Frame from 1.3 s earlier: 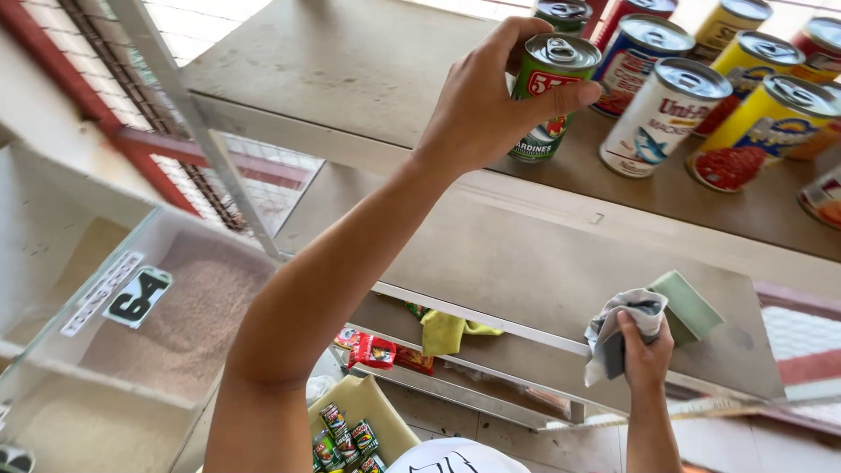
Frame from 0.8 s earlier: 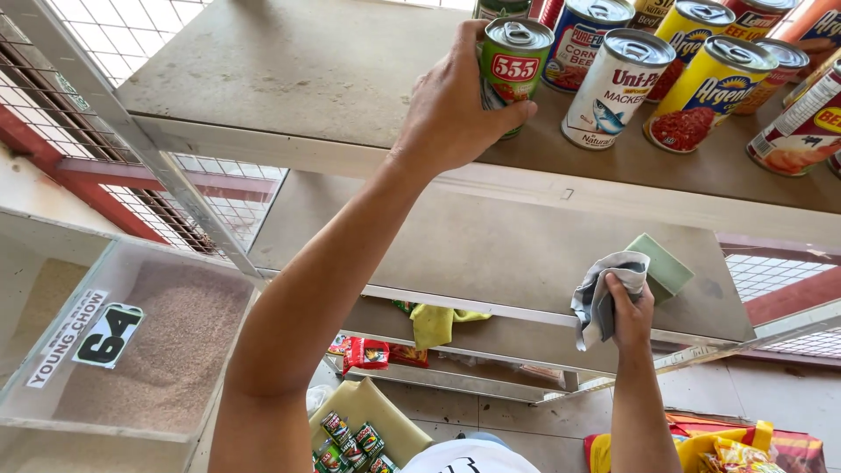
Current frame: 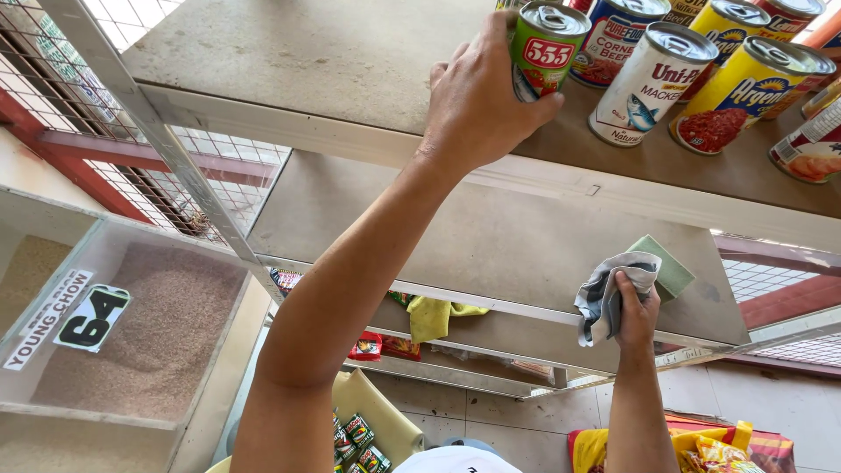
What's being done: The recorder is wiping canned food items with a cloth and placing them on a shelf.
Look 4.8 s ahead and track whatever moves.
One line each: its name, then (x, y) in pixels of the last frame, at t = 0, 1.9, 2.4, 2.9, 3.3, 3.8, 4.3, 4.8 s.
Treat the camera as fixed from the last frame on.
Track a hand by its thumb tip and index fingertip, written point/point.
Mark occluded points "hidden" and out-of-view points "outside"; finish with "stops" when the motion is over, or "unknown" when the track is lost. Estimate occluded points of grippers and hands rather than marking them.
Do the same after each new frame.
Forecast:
dark green Gold sardine can: hidden (360, 460) (378, 453) (339, 462) outside outside outside outside
gray and white cloth: (614, 294) hidden hidden hidden (504, 272) outside outside outside
left hand: (556, 98)/(516, 15) (376, 458)/(368, 469) (385, 443)/(384, 455) (362, 459)/(337, 453) outside outside outside outside

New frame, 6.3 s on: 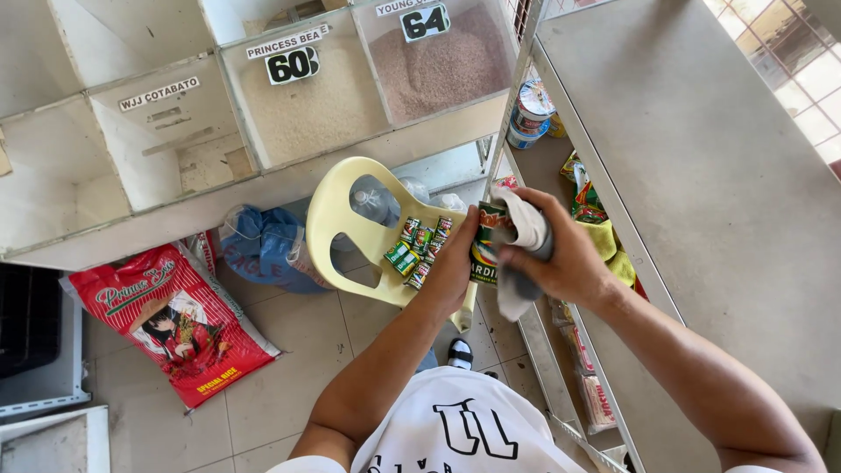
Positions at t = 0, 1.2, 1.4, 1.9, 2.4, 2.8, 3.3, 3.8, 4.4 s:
gray and white cloth: (523, 247) (534, 231) (525, 243) (529, 238) (518, 235) (515, 241) (524, 238) (539, 224) (517, 234)
left hand: (471, 211)/(501, 219) (475, 208)/(509, 215) (474, 208)/(504, 215) (471, 212)/(500, 221) (468, 196)/(493, 201) (484, 205)/(498, 207) (489, 209)/(499, 214) (485, 207)/(502, 211) (477, 199)/(510, 211)
right hand: (495, 265)/(516, 186) (515, 244)/(529, 178) (502, 267)/(518, 185) (516, 258)/(521, 192) (497, 260)/(526, 178) (492, 272)/(523, 173) (519, 253)/(524, 187) (521, 245)/(548, 178) (502, 266)/(526, 182)

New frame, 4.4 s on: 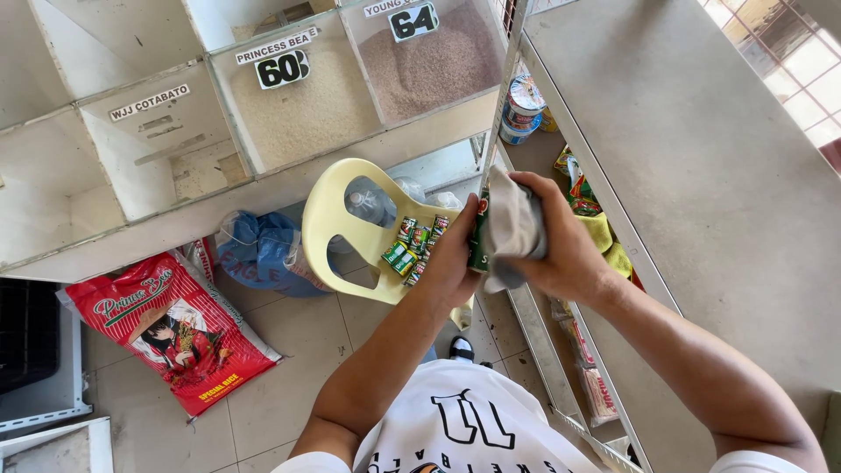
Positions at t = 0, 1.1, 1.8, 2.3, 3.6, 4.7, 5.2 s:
gray and white cloth: (513, 227) (514, 229) (529, 197) (513, 219) (522, 208) (516, 216) (532, 201)
left hand: (472, 192)/(505, 204) (474, 193)/(501, 208) (470, 199)/(503, 210) (468, 197)/(499, 208) (483, 201)/(490, 196) (472, 197)/(500, 204) (483, 199)/(498, 202)
right hand: (498, 259)/(521, 174) (490, 272)/(516, 166) (510, 214)/(520, 173) (491, 251)/(519, 165) (505, 233)/(519, 168) (498, 238)/(513, 169) (515, 221)/(523, 164)

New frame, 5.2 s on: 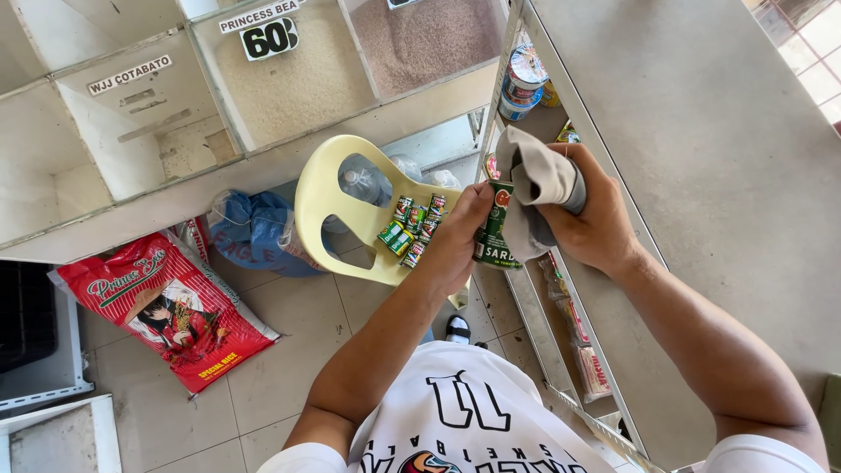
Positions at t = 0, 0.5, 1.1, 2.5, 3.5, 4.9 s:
dark green Gold sardine can: (498, 226) (477, 220) (486, 234) (480, 223) (507, 219) (510, 221)
gray and white cloth: (537, 188) (507, 210) (525, 202) (505, 206) (544, 181) (547, 186)
left hand: (486, 186)/(501, 188) (460, 183)/(499, 186) (476, 177)/(501, 189) (468, 183)/(487, 188) (495, 219)/(496, 185) (513, 265)/(502, 180)
right hand: (519, 209)/(529, 148) (487, 257)/(518, 157) (510, 222)/(524, 157) (481, 256)/(512, 157) (519, 177)/(527, 150) (520, 184)/(533, 149)

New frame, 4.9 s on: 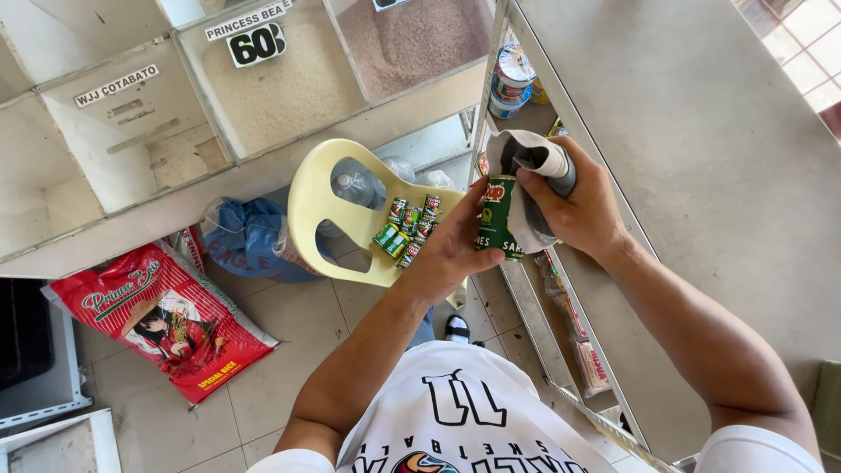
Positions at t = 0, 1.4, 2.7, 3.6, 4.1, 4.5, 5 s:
dark green Gold sardine can: (498, 217) (479, 218) (471, 220) (477, 236) (478, 233) (472, 251) (476, 248)
gray and white cloth: (534, 180) (515, 189) (493, 209) (501, 206) (510, 199) (494, 214) (499, 217)
left hand: (503, 261)/(488, 175) (461, 194)/(473, 178) (450, 182)/(466, 185) (467, 187)/(480, 195) (472, 191)/(486, 192) (471, 184)/(495, 200) (466, 191)/(479, 193)
right hand: (506, 179)/(519, 143) (488, 215)/(503, 150) (475, 253)/(487, 163) (497, 229)/(495, 166) (499, 233)/(504, 160) (489, 256)/(494, 166) (497, 242)/(493, 172)

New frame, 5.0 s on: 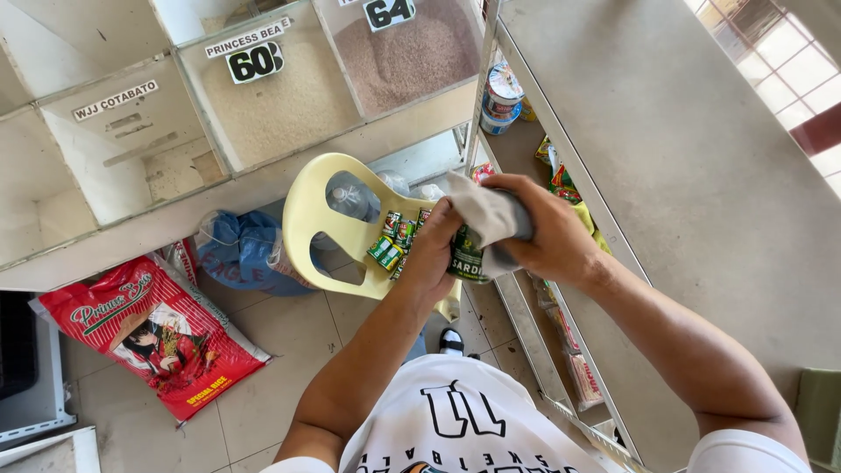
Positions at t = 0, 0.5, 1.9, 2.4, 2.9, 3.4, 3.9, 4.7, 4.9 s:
dark green Gold sardine can: (469, 251) (472, 244) (477, 245) (477, 251) (479, 244) (480, 237) (484, 246) stops
gray and white cloth: (491, 221) (510, 202) (496, 211) (493, 213) (478, 217) (511, 202) (509, 205) (489, 223) (503, 215)
left hand: (459, 194)/(473, 197) (445, 190)/(487, 199) (460, 195)/(480, 199) (454, 191)/(507, 207) (460, 206)/(476, 196) (453, 183)/(492, 200) (480, 198)/(490, 201) (462, 196)/(487, 200) (465, 208)/(481, 197)
right hand: (490, 245)/(487, 176) (499, 230)/(498, 169) (499, 231)/(491, 175) (488, 237)/(491, 173) (475, 264)/(482, 172) (504, 220)/(500, 166) (500, 236)/(505, 164) (486, 255)/(496, 174) (503, 234)/(495, 172)

